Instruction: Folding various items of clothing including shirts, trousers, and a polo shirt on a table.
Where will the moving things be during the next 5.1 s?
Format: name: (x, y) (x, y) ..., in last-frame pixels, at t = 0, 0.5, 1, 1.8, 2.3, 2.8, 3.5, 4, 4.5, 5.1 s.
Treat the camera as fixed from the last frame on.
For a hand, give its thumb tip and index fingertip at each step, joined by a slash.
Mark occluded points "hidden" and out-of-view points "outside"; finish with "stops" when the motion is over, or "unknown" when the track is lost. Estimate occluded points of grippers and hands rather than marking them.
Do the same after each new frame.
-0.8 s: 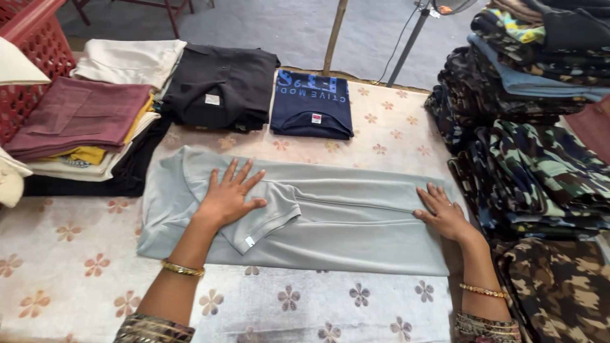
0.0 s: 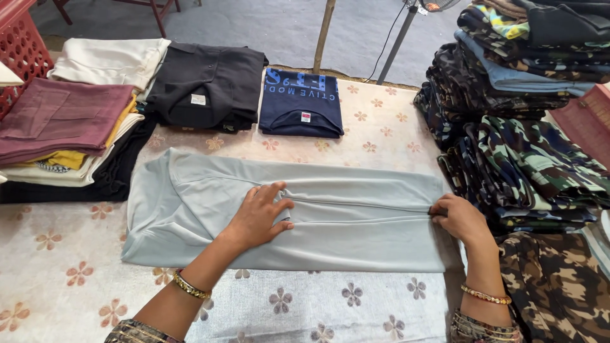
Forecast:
light grey-green t-shirt: (291, 215) (290, 216) (289, 216) (292, 216) (286, 217) (278, 217) (327, 218) (336, 221) (344, 224) (344, 223)
left hand: (293, 227)/(288, 209) (287, 221)/(288, 200) (282, 214)/(287, 201) (290, 229)/(295, 206) (293, 226)/(295, 204) (265, 200)/(263, 181) (228, 182)/(225, 171) (230, 179)/(222, 165) (238, 180)/(228, 176) (262, 198)/(248, 200)
right hand: (436, 220)/(433, 214) (436, 219)/(435, 213) (455, 212)/(446, 210) (427, 222)/(440, 190) (376, 212)/(378, 176) (371, 218)/(386, 181) (418, 211)/(433, 183) (379, 219)/(378, 194) (372, 220)/(369, 199) (315, 255)/(301, 240)

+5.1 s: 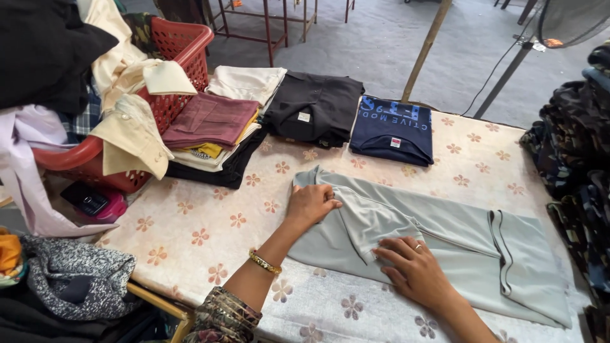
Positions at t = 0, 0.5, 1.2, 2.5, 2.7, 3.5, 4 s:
light grey-green t-shirt: (419, 244) (419, 242) (423, 243) (381, 231) (369, 232) (361, 228) (358, 228)
left hand: (342, 207)/(328, 206) (336, 205)/(336, 189) (342, 208)/(350, 207) (402, 218)/(412, 214) (376, 210)/(387, 209) (382, 250)/(371, 226) (346, 240)/(333, 213)
right hand: (386, 268)/(375, 250) (384, 257)/(377, 246) (503, 232)/(499, 224) (450, 239)/(457, 202) (415, 236)/(420, 202) (373, 194)/(362, 186) (354, 173)/(349, 162)

